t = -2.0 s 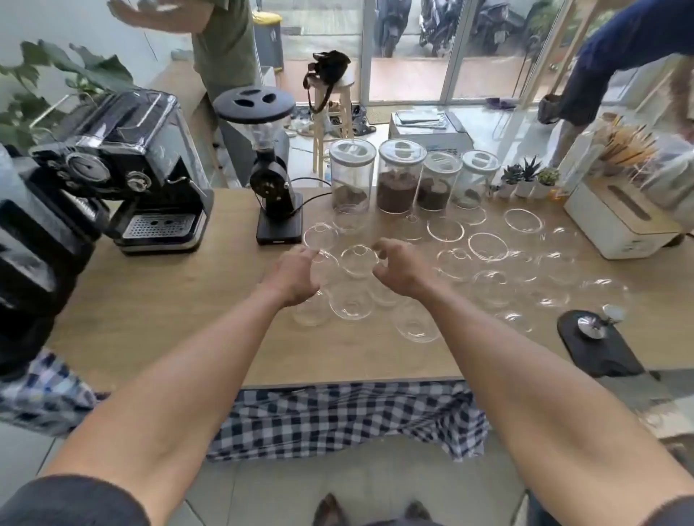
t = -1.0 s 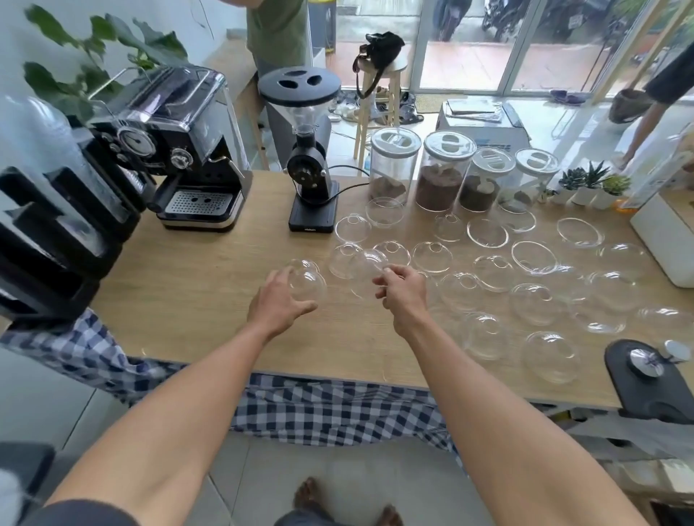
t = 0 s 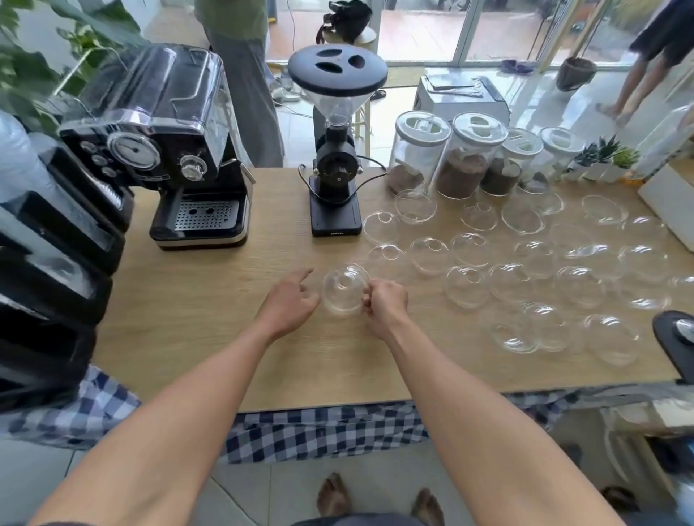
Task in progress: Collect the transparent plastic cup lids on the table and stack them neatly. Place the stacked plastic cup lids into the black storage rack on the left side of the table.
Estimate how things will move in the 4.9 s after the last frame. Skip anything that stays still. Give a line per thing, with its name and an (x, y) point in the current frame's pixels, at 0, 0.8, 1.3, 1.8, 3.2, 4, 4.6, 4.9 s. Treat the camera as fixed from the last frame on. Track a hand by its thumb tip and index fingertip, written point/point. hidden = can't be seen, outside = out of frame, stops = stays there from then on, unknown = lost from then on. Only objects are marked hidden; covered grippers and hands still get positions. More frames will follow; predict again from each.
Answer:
stack of clear dome lids: (343, 292) (343, 292) (343, 292) (350, 282) (351, 289) (274, 293) outside outside
clear dome lid: (387, 264) (386, 265) (387, 262) (350, 277) hidden hidden hidden hidden
clear dome lid: (428, 256) (426, 256) (424, 249) (395, 227) hidden hidden hidden hidden
left hand: (315, 297)/(312, 267) (391, 267)/(384, 243) (414, 266)/(398, 260) (379, 282)/(356, 274) (329, 289)/(325, 288) (251, 310)/(251, 303) outside outside
right hand: (369, 294)/(365, 285) (431, 251)/(434, 244) (432, 254)/(435, 249) (403, 233)/(416, 231) (386, 281)/(385, 270) (298, 292)/(290, 281) (20, 272)/outside outside

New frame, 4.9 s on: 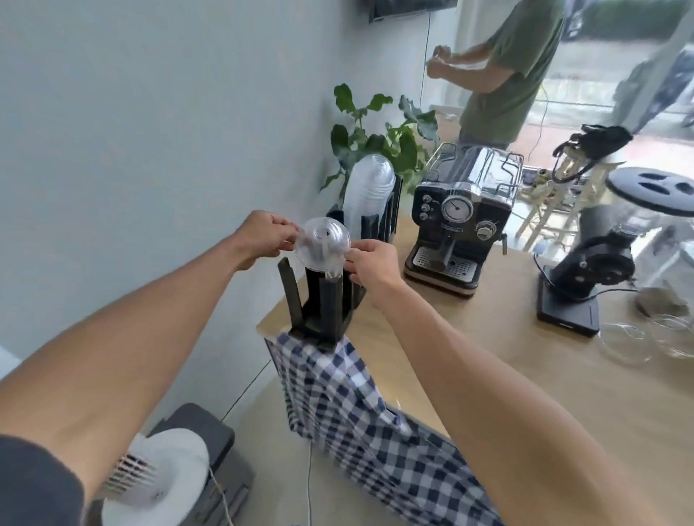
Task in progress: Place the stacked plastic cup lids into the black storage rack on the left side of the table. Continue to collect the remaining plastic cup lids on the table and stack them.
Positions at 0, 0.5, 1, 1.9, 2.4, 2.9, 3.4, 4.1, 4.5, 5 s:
stack of clear dome lids: (323, 244) (320, 277) (321, 303) (323, 313) (318, 312) (318, 312) (318, 312) hidden hidden hidden
left hand: (297, 237)/(300, 237) (296, 273)/(293, 270) (302, 296)/(302, 294) (305, 298)/(305, 303) (291, 245)/(293, 247) (380, 232)/(380, 229) (599, 361)/(590, 343) outside outside outside
right hand: (350, 255)/(346, 251) (339, 285)/(338, 287) (346, 312)/(338, 309) (347, 317)/(350, 317) (365, 281)/(361, 280) (455, 272)/(449, 270) (683, 403)/(678, 399) outside outside outside

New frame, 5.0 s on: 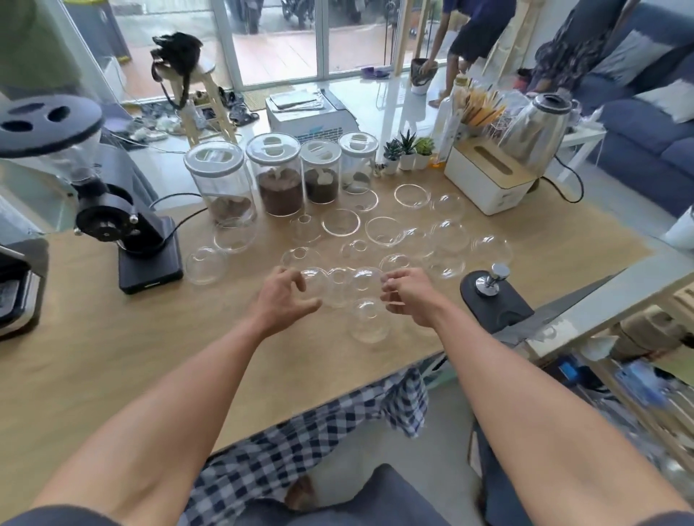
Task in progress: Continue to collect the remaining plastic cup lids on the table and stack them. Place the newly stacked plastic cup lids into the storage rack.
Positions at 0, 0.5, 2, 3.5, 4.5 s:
clear dome lid: (311, 285) (349, 294) hidden hidden hidden
clear dome lid: (340, 286) hidden (331, 275) hidden hidden
stack of clear dome lids: (369, 322) (363, 317) (370, 319) (363, 325) (143, 346)
clear dome lid: (370, 289) (365, 315) hidden hidden hidden
left hand: (321, 305)/(304, 294) (364, 317)/(339, 283) (342, 290)/(325, 256) (354, 333)/(357, 321) (97, 395)/(81, 382)
right hand: (389, 291)/(380, 283) (397, 320)/(391, 324) (364, 329)/(389, 304) (385, 333)/(381, 320) (140, 367)/(134, 350)

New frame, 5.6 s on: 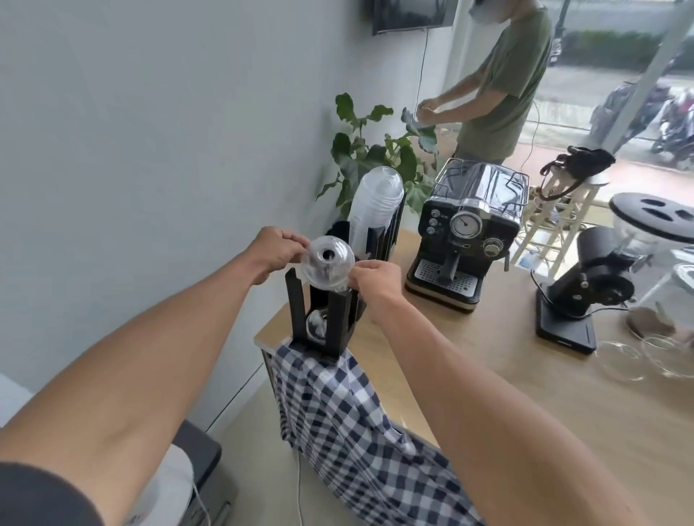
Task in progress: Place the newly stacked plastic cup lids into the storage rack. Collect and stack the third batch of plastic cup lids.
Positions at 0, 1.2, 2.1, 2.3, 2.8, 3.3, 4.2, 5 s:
stack of clear dome lids: (327, 262) (321, 314) hidden hidden hidden hidden hidden hidden
stack of clear dome lids: (617, 359) (617, 359) (617, 359) (617, 359) (617, 359) (631, 356) (645, 364) (676, 394)
clear dome lid: (671, 358) (671, 358) (671, 358) (671, 358) (671, 358) (671, 358) (690, 319) (665, 351)
clear dome lid: outside outside outside outside outside outside (670, 369) (659, 389)
left hand: (303, 255)/(308, 250) (294, 288)/(298, 287) (538, 314)/(525, 294) (624, 347)/(607, 329) outside (680, 385)/(673, 357) (683, 320)/(685, 321) (643, 349)/(651, 348)
right hand: (352, 277)/(349, 272) (359, 304)/(362, 306) (611, 340)/(607, 330) outside outside outside (671, 380)/outside (677, 403)/(693, 374)

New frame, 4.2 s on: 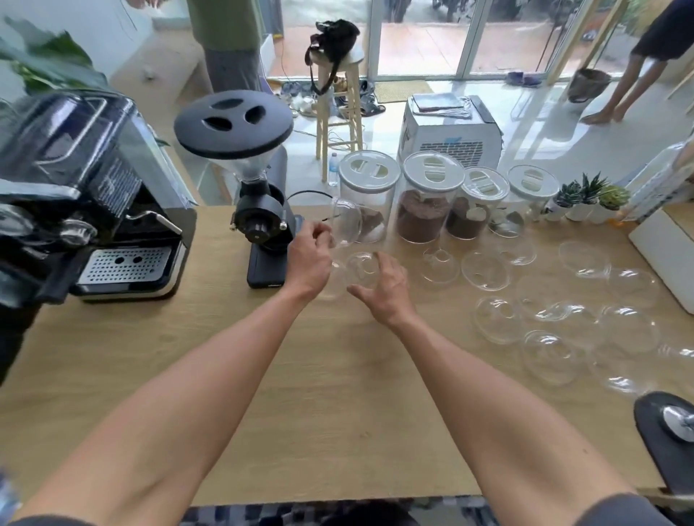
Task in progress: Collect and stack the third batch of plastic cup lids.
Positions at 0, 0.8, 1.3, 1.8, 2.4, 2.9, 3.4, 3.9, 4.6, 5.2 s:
stack of clear dome lids: (330, 281) (351, 303) (353, 292) (358, 301) (357, 298) (357, 298) (366, 294) (357, 300) (356, 299) (350, 312)
clear dome lid: (340, 223) (340, 261) (353, 288) hidden hidden hidden hidden hidden hidden hidden
clear dome lid: (362, 269) (355, 294) hidden hidden hidden hidden hidden hidden hidden hidden
clear dome lid: (439, 266) (439, 266) (439, 266) (439, 266) (434, 269) (401, 261) (362, 290) hidden hidden hidden
clear dome lid: (500, 319) (500, 319) (500, 319) (500, 319) (483, 319) (447, 299) (417, 278) (365, 280) hidden hidden
left hand: (326, 231)/(331, 230) (316, 271)/(322, 267) (331, 294)/(331, 284) (364, 262)/(363, 260) (444, 284)/(440, 262) (418, 279)/(392, 248) (380, 307)/(350, 271) (335, 310)/(318, 274) (334, 293)/(331, 286) (330, 315)/(332, 303)
right hand: (348, 289)/(375, 258) (351, 312)/(371, 270) (378, 308)/(373, 280) (424, 305)/(429, 286) (469, 330)/(488, 320) (439, 318)/(460, 299) (409, 287)/(434, 260) (351, 292)/(379, 257) (378, 292)/(381, 284) (366, 312)/(367, 303)

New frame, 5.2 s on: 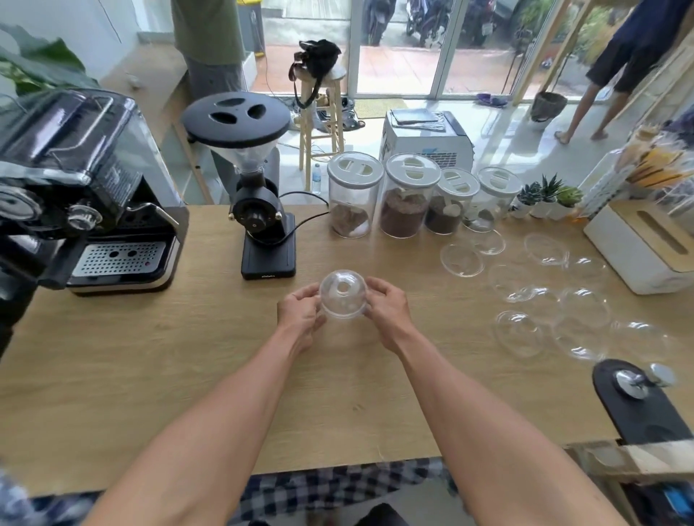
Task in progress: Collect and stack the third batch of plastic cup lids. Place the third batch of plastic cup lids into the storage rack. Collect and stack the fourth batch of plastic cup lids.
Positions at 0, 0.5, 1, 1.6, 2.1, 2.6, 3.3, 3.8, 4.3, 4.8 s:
stack of clear dome lids: (343, 294) (253, 331) outside outside outside outside outside hidden hidden hidden
left hand: (323, 299)/(325, 288) (233, 332)/(230, 325) outside outside outside outside outside (100, 305)/(103, 308) (418, 343)/(417, 343) (517, 352)/(512, 340)
right hand: (357, 294)/(358, 285) (279, 325)/(269, 318) outside outside outside outside outside (206, 326)/(194, 331) (489, 366)/(482, 363) (582, 383)/(571, 376)

